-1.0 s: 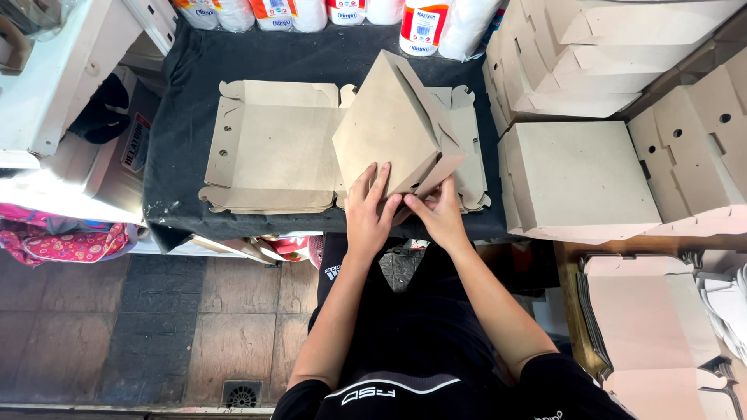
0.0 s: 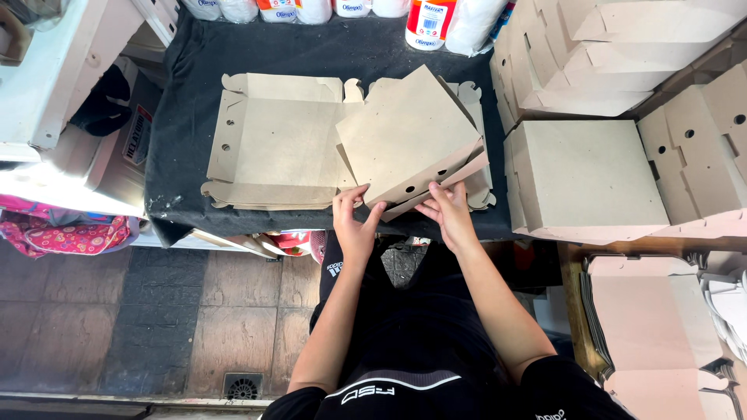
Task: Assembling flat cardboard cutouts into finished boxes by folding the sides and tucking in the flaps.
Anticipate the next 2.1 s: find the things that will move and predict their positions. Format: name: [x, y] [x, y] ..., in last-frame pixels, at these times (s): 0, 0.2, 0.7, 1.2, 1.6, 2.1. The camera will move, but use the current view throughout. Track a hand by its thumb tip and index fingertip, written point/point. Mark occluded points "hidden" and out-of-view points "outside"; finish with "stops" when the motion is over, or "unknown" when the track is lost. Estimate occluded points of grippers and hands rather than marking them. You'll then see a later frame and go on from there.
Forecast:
folded brown cardboard box: [411, 142] [411, 142] [409, 136] [369, 131] [402, 135] [414, 145]
left hand: [384, 202]/[363, 187] [396, 213]/[375, 193] [394, 215]/[372, 186] [373, 214]/[332, 193] [357, 223]/[345, 204] [374, 237]/[347, 200]
right hand: [430, 184]/[444, 172] [434, 183]/[443, 174] [429, 189]/[437, 172] [399, 226]/[393, 207] [411, 219]/[400, 200] [433, 226]/[438, 199]

